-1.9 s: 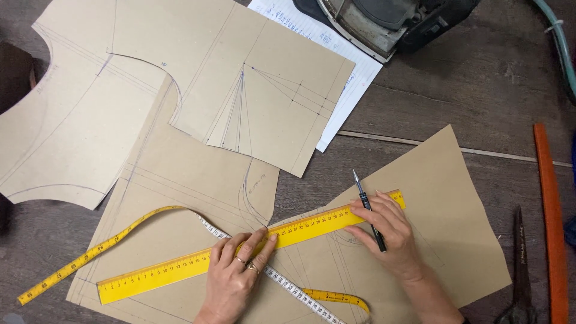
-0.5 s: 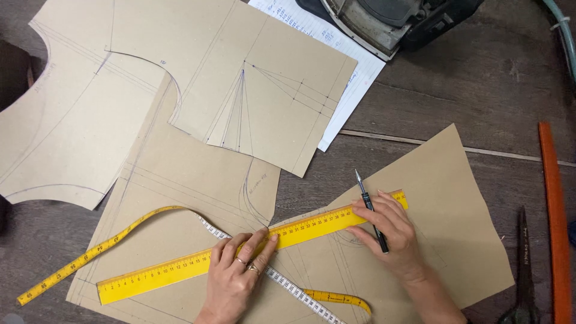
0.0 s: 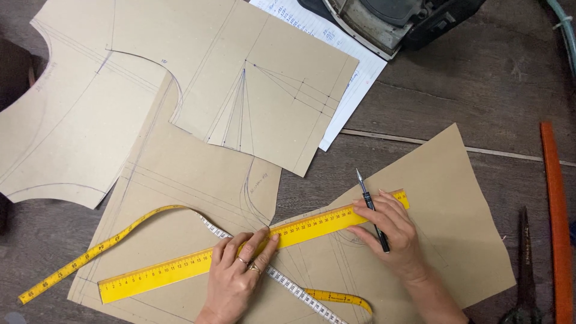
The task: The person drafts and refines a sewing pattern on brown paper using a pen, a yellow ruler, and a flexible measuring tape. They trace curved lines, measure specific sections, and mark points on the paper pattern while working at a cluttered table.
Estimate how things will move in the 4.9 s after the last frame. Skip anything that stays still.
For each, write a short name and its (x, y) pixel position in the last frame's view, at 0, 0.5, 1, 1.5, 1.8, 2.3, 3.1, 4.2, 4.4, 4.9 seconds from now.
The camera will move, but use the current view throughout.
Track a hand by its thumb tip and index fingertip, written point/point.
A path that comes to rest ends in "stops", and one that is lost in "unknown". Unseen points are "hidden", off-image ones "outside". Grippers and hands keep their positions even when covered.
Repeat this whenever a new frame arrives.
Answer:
yellow ruler: (254, 247) (254, 246) (253, 247) (252, 246) (253, 245) (253, 244) (245, 195) (202, 156) stops
black pen: (373, 212) (373, 211) (376, 209) (346, 214) (364, 208) (358, 214) (453, 158) (442, 155) stops
yellow and white measuring tape: (213, 229) (213, 229) (213, 229) (213, 229) (213, 229) (213, 229) (213, 229) (247, 250) (246, 249) (233, 232)
left hand: (263, 252)/(275, 234) (263, 252)/(274, 234) (271, 260)/(277, 235) (311, 260)/(317, 227) (311, 257)/(318, 224) (311, 254)/(320, 224) (262, 199)/(257, 194) (312, 274)/(311, 275) (315, 267)/(321, 265) (315, 231)/(320, 231)
right hand: (349, 228)/(356, 208) (349, 230)/(356, 207) (357, 224)/(360, 206) (331, 217)/(323, 216) (346, 210)/(343, 207) (342, 215)/(338, 213) (442, 175)/(449, 147) (334, 300)/(337, 287) (348, 282)/(345, 277) (348, 250)/(345, 247)

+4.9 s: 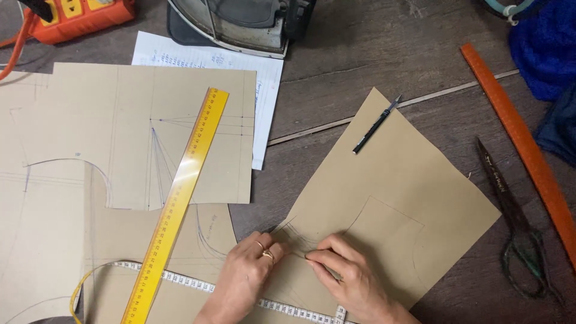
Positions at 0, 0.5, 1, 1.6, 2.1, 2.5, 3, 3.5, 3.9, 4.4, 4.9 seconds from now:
yellow and white measuring tape: (203, 286) (201, 281) (199, 277) (199, 276) (199, 275) (199, 274) (199, 275) (203, 276) (205, 277) (209, 277) (210, 278)
left hand: (279, 251)/(284, 250) (280, 242)/(291, 232) (277, 241)/(289, 229) (278, 239)/(287, 226) (283, 237)/(292, 225) (285, 236)/(291, 225) (284, 237)/(290, 226) (294, 239)/(299, 233) stops
right hand: (311, 261)/(308, 258) (305, 241)/(304, 242) (304, 238)/(306, 243) (303, 238)/(306, 243) (308, 237)/(309, 242) (311, 236)/(310, 242) (311, 237)/(311, 244) (310, 239)/(313, 244) (319, 247)/(321, 241) (322, 240)/(324, 242) (324, 240)/(325, 243)

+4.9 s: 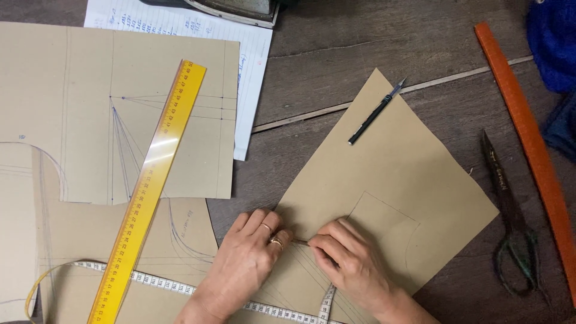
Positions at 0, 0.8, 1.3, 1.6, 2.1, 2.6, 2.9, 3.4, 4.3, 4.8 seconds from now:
yellow and white measuring tape: (183, 288) (196, 293) (199, 294) (199, 293) (205, 296) (213, 298) stops
left hand: (282, 239)/(286, 232) (300, 245)/(299, 239) (299, 244)/(300, 237) (299, 240)/(298, 239) (302, 247)/(303, 243) (311, 246)/(312, 239) (314, 244)/(313, 240) (319, 245)/(315, 240) (327, 239)/(325, 239) (329, 237)/(327, 235)
right hand: (313, 243)/(314, 246) (325, 245)/(323, 243) (324, 242)/(325, 243) (324, 240)/(325, 243) (327, 240)/(326, 244) (327, 241)/(329, 242) (336, 239)/(337, 239) (336, 236)/(336, 236) (339, 233)/(338, 237) (351, 227)/(348, 227)

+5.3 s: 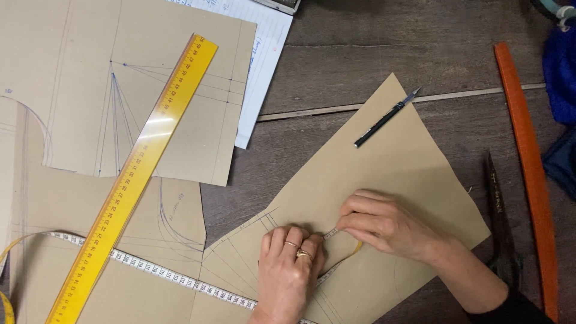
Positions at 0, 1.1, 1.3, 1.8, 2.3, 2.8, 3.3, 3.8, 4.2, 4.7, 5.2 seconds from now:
left hand: (319, 237)/(318, 235) (334, 228)/(331, 229) (334, 230)/(333, 228) (332, 229)/(330, 230) (332, 228)/(330, 228) (343, 220)/(341, 223) (346, 216)/(343, 224) (344, 216)/(344, 227) (344, 215)/(343, 226) (345, 214)/(344, 223) (348, 215)/(345, 219)
right hand: (344, 226)/(340, 227) (343, 226)/(343, 225) (355, 219)/(350, 217) (357, 216)/(352, 214) (356, 215)/(352, 213) (356, 215)/(351, 213) (358, 213)/(355, 212) (372, 200)/(367, 198) (376, 194)/(372, 196) stops

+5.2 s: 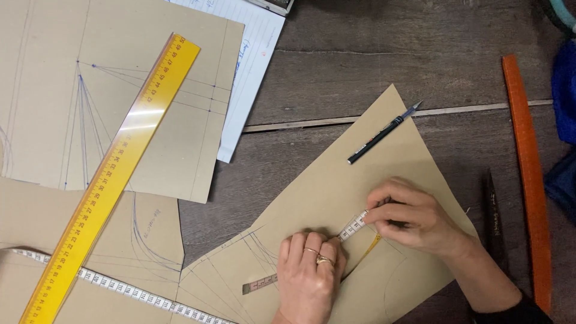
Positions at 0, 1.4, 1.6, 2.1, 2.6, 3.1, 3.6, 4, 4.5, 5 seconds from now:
black pen: (383, 134) (383, 134) (383, 134) (383, 134) (383, 134) (383, 134) (383, 134) (382, 137) (355, 245) (369, 257)
yellow and white measuring tape: (174, 307) (177, 306) (177, 306) (175, 305) (175, 305) (176, 307) (173, 312) (168, 321) outside outside
left hand: (338, 237)/(335, 241) (338, 237)/(335, 240) (338, 237)/(334, 241) (338, 237)/(335, 238) (338, 237)/(334, 240) (337, 237)/(334, 241) (335, 237)/(331, 250) (289, 306)/(293, 307) outside outside
right hand: (370, 214)/(367, 221) (371, 209)/(368, 219) (372, 210)/(367, 220) (369, 211)/(368, 219) (369, 210)/(367, 219) (369, 209)/(366, 218) (386, 194)/(374, 181) (394, 146)/(394, 139) (338, 247)/(338, 238) (338, 255)/(338, 255)

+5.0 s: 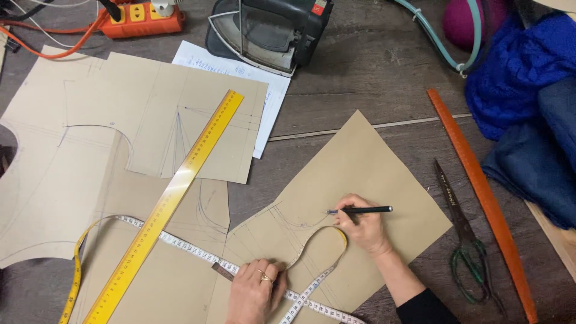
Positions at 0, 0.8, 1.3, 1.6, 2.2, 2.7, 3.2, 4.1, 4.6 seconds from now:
yellow ruler: (160, 212) (160, 212) (160, 212) (160, 212) (160, 212) (160, 212) (160, 212) (189, 207) (152, 197)
black pen: (361, 210) (360, 209) (361, 209) (361, 209) (363, 208) (363, 208) (337, 176) (312, 150) (312, 150)
left hand: (284, 269)/(280, 269) (283, 267)/(281, 267) (284, 269)/(281, 265) (284, 268)/(279, 267) (284, 268)/(282, 264) (283, 267)/(281, 265) (282, 269)/(280, 265) (149, 261)/(132, 241) (84, 244)/(86, 248)
right hand: (339, 210)/(340, 211) (338, 208)/(338, 210) (340, 208)/(340, 210) (341, 209)/(341, 210) (340, 207)/(341, 209) (342, 207)/(342, 209) (341, 179)/(332, 163) (294, 232)/(291, 241) (273, 250)/(274, 261)

